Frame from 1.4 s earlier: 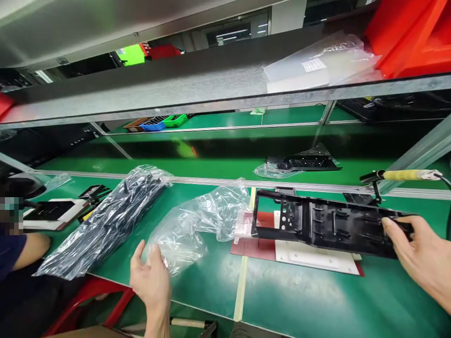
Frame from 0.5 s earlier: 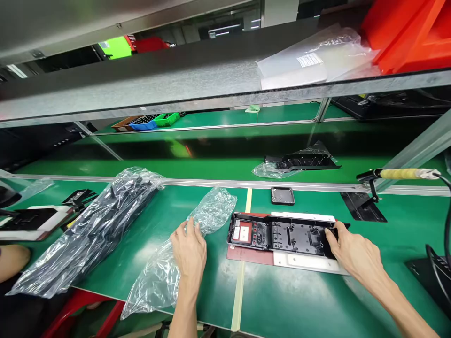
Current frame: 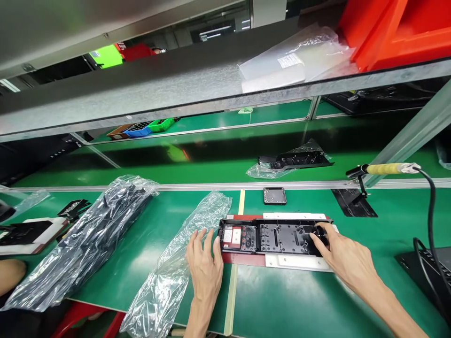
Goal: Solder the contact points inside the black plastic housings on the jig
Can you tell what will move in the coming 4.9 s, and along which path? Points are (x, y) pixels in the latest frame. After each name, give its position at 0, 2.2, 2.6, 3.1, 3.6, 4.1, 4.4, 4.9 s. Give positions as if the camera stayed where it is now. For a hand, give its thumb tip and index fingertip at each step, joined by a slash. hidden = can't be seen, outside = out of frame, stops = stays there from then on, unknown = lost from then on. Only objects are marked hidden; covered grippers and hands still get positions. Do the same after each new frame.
yellow-handled soldering iron: (385, 169) hidden (382, 237) (338, 232) (330, 232) (330, 233) (326, 232) (323, 229)
left hand: (216, 241)/(215, 231) (307, 246)/(312, 248) (290, 247)/(299, 244) (270, 257)/(281, 251) (270, 257)/(280, 252) (270, 256)/(280, 252) (270, 256)/(280, 251) (267, 250)/(276, 245)

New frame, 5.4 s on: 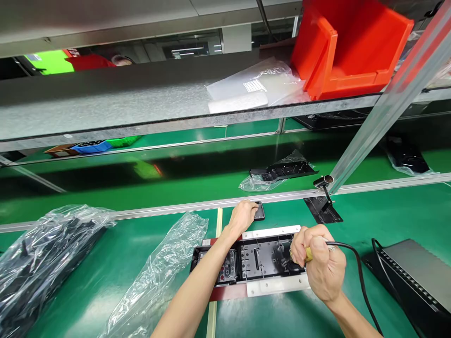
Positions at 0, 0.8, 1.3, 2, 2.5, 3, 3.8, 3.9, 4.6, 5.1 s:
left hand: (260, 209)/(257, 206) (253, 235)/(254, 238) (279, 244)/(281, 250) (276, 247)/(284, 247) (278, 254)/(285, 250) (248, 213)/(245, 210) (251, 223)/(251, 225) (251, 240)/(255, 244) (261, 266)/(268, 263) (253, 273)/(265, 266)

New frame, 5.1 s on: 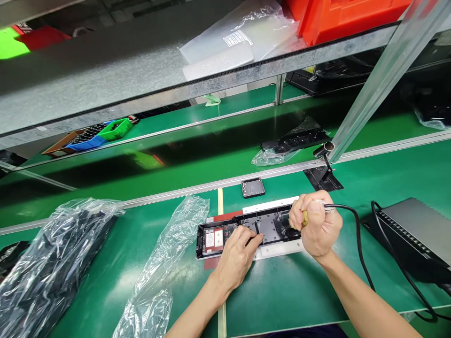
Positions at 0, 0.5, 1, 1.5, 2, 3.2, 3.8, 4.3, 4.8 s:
yellow-handled soldering iron: (304, 217) (305, 218) (306, 215) (306, 215) (305, 216) (305, 217) (303, 216) (298, 214) (296, 213)
left hand: (254, 242)/(265, 236) (243, 206)/(246, 204) (253, 188)/(249, 183) (248, 208)/(250, 207) (256, 219)/(260, 220) (251, 226)/(261, 219) (251, 228)/(260, 220) (246, 236)/(254, 227) (251, 240)/(259, 232)
right hand: (310, 199)/(306, 210) (308, 199)/(305, 211) (308, 198)/(306, 211) (308, 199)/(305, 210) (308, 199)/(305, 209) (309, 198)/(305, 209) (306, 197)/(304, 208) (298, 195)/(297, 206) (297, 195)/(297, 206)

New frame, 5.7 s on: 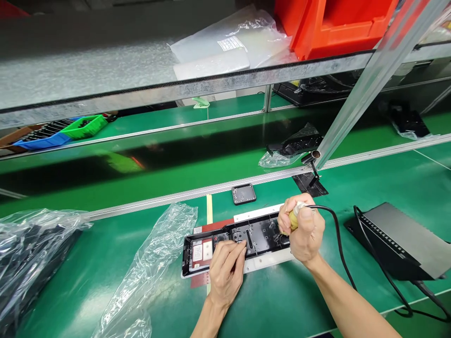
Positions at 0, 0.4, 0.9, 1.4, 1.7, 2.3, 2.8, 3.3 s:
yellow-handled soldering iron: (293, 219) (293, 219) (293, 225) (293, 229) (294, 229) (298, 223) stops
left hand: (240, 252)/(248, 243) (239, 253)/(246, 245) (239, 253)/(246, 248) (241, 254)/(249, 247) (257, 240)/(265, 233) unknown
right hand: (301, 204)/(289, 210) (298, 205)/(285, 209) (295, 203)/(286, 223) (295, 204)/(281, 201) (295, 206)/(277, 222) (297, 208)/(269, 194) (290, 209)/(267, 211) (287, 205)/(273, 214)

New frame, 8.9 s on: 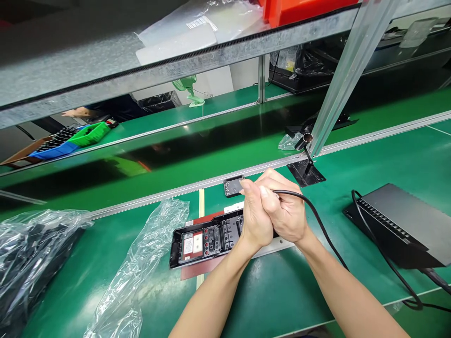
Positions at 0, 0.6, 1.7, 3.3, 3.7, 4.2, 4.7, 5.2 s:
yellow-handled soldering iron: (267, 204) (271, 205) (271, 205) (274, 211) (270, 214) (267, 214) (264, 212) (262, 214)
right hand: (259, 187)/(249, 203) (263, 188)/(250, 202) (261, 192)/(247, 199) (269, 190)/(247, 186) (278, 192)/(256, 203) (275, 184)/(275, 207) (275, 180)/(272, 206) (272, 184)/(270, 208)

